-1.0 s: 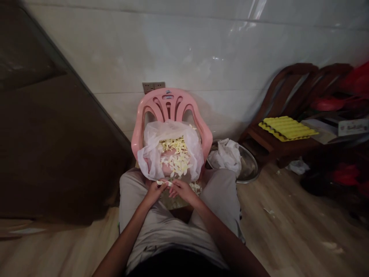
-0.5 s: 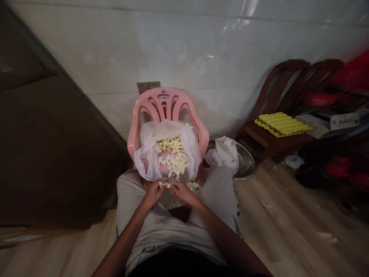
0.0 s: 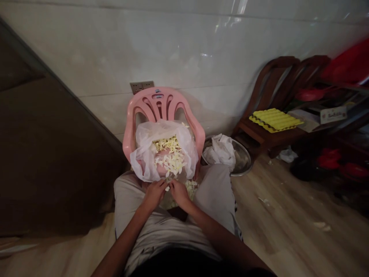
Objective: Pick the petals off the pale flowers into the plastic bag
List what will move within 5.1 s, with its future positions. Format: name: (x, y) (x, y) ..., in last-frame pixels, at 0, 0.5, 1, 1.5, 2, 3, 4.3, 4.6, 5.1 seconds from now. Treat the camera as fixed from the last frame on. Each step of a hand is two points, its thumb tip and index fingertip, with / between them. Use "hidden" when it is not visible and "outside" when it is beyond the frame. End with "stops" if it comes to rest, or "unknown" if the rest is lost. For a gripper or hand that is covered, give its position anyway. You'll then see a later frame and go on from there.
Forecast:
pale white flower: (167, 187) (165, 183) (164, 187) (164, 186) (166, 182) (164, 180) (164, 181) (166, 183) (163, 185)
left hand: (163, 188)/(168, 186) (163, 185)/(166, 185) (165, 186)/(168, 189) (165, 186)/(168, 187) (167, 185)/(170, 186) (163, 180)/(165, 179) (165, 183)/(167, 184) stops
right hand: (171, 184)/(169, 186) (168, 183)/(168, 185) (167, 186)/(169, 191) (169, 186)/(169, 194) (170, 183)/(169, 184) (168, 176)/(167, 186) (164, 181)/(169, 185) (166, 184)/(171, 186) (166, 186)/(170, 189)

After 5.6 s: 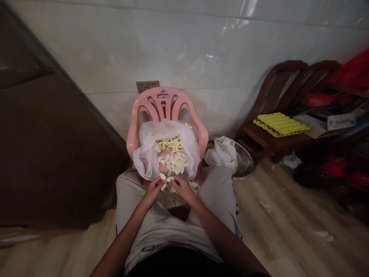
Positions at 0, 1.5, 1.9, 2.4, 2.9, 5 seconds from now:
pale white flower: (166, 181) (169, 193) (169, 187) (167, 190) (171, 193) hidden
left hand: (167, 180)/(167, 183) (170, 189)/(170, 194) (168, 187)/(170, 189) (167, 186)/(168, 189) (168, 183)/(169, 187) (123, 187)/(127, 189)
right hand: (171, 180)/(171, 186) (169, 183)/(173, 189) (171, 181)/(173, 188) (167, 188)/(170, 190) (169, 184)/(169, 188) unknown

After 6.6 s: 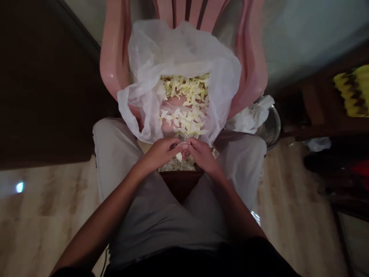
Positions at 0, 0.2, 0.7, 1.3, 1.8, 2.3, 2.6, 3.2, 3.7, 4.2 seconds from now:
pale white flower: (181, 150) (178, 146) (177, 135) (177, 138) (177, 136) (175, 136) (177, 138) stops
left hand: (186, 146)/(183, 151) (183, 144)/(180, 148) (178, 132)/(178, 134) (180, 137)/(181, 137) (179, 137)/(179, 137) (179, 136)/(179, 138) (179, 139)/(180, 139) (177, 136)/(176, 133) (179, 137)/(181, 133) (179, 139)/(185, 131)
right hand: (184, 143)/(183, 149) (183, 136)/(187, 148) (182, 128)/(181, 138) (182, 137)/(183, 145) (183, 131)/(184, 141) (180, 137)/(177, 137) (181, 137)/(178, 142) (183, 132)/(184, 139) (185, 129)/(183, 139) (182, 132)/(182, 140)

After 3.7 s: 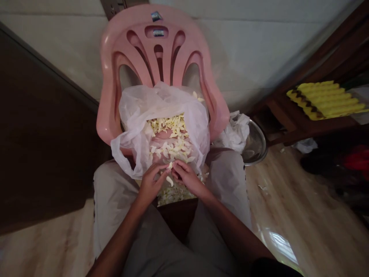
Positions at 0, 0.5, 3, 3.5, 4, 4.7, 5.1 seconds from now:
pale white flower: (170, 171) (170, 172) (171, 176) (173, 177) (175, 179) (173, 179) (173, 177)
left hand: (169, 171)/(171, 166) (170, 173)/(174, 164) (169, 164)/(165, 164) (169, 161)/(167, 167) (173, 168)/(173, 171) stops

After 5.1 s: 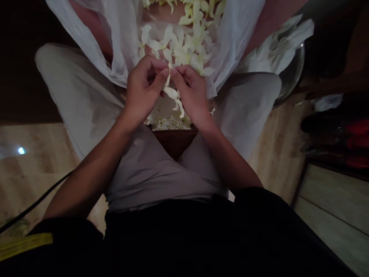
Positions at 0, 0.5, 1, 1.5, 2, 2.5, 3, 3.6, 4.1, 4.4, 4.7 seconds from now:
pale white flower: (172, 89) (174, 90) (175, 92) (177, 92) (173, 93) (175, 91) (175, 92) (173, 95) (169, 104) (168, 103) (168, 97)
left hand: (173, 71)/(170, 72) (174, 74)/(172, 74) (174, 77)/(172, 72) (175, 79)/(178, 74) (172, 78)/(178, 71) (174, 78)/(178, 68) (174, 79)/(178, 71) (173, 81)/(178, 75) (166, 91)/(167, 87) (165, 90)/(166, 86) (164, 87)/(165, 84)
right hand: (172, 68)/(171, 79) (172, 69)/(173, 79) (177, 69)/(178, 82) (180, 68)/(180, 81) (171, 66)/(169, 80) (174, 66)/(169, 80) (171, 67)/(169, 78) (168, 74)/(169, 82) (165, 89)/(167, 93) (165, 88)/(165, 93) (168, 85)/(171, 90)

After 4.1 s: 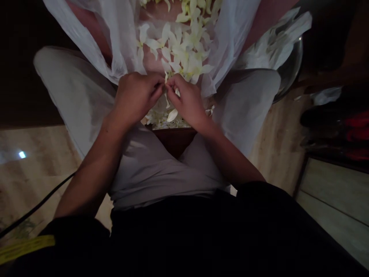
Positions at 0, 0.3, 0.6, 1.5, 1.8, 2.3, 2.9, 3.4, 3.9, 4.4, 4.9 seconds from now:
pale white flower: (170, 102) (168, 101) (168, 95) (175, 91) (174, 89) (174, 87) (173, 86) (170, 88) (170, 91) stops
left hand: (166, 89)/(166, 85) (165, 88)/(166, 84) (163, 85)/(165, 82) (175, 71)/(174, 68) (173, 72)/(178, 71) (173, 69)/(175, 73) (170, 70)/(175, 70) (166, 74)/(172, 71) (165, 77)/(172, 72) stops
right hand: (165, 87)/(167, 91) (165, 87)/(165, 91) (168, 83)/(170, 88) (175, 71)/(179, 78) (169, 72)/(173, 79) (172, 68)/(173, 75) (171, 66)/(168, 76) (170, 70)/(165, 79) (170, 78)/(166, 82) (169, 75)/(163, 79) (170, 78)/(165, 83)

